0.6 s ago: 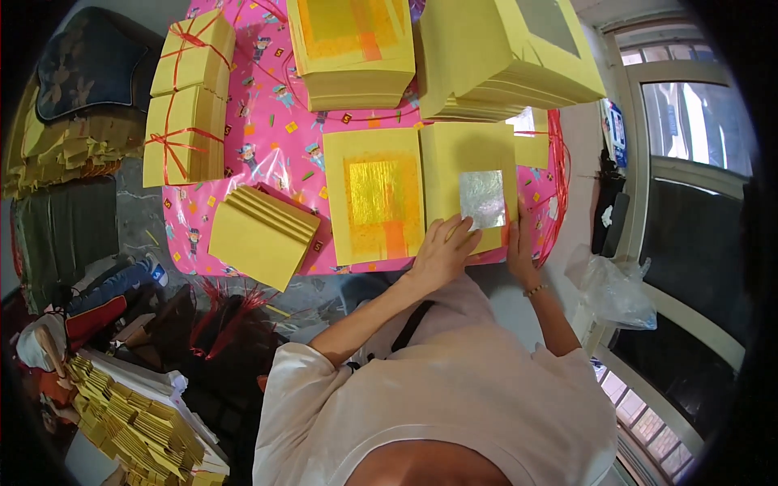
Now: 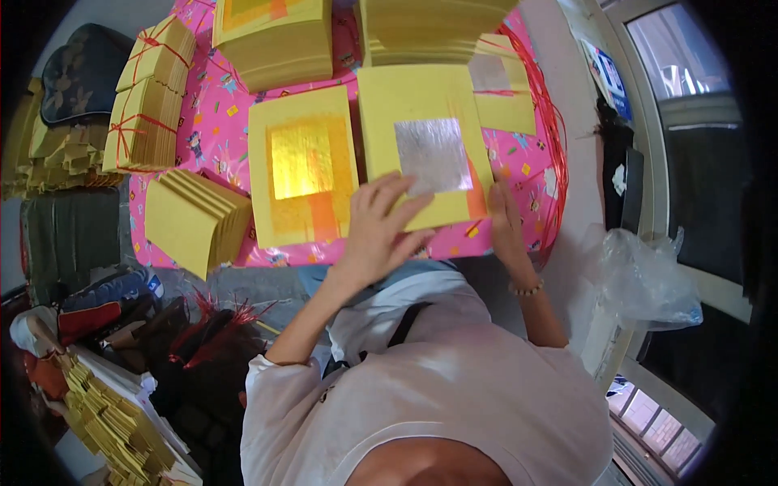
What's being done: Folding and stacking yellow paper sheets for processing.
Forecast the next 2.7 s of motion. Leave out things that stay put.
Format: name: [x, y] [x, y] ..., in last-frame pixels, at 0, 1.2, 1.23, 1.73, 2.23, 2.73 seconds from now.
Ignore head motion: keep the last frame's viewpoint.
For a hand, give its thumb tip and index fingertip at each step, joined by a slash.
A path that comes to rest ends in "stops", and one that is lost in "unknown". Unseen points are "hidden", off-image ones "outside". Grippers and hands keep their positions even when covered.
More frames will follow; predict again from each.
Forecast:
left hand: [429, 237]/[430, 199] [426, 224]/[396, 169] [427, 224]/[398, 170] [421, 223]/[394, 174] [417, 223]/[403, 185] [437, 221]/[436, 187]
right hand: [495, 188]/[491, 167] [493, 186]/[484, 160] [495, 181]/[488, 154] [420, 65]/[415, 53] [412, 62]/[408, 55] [502, 173]/[499, 153]

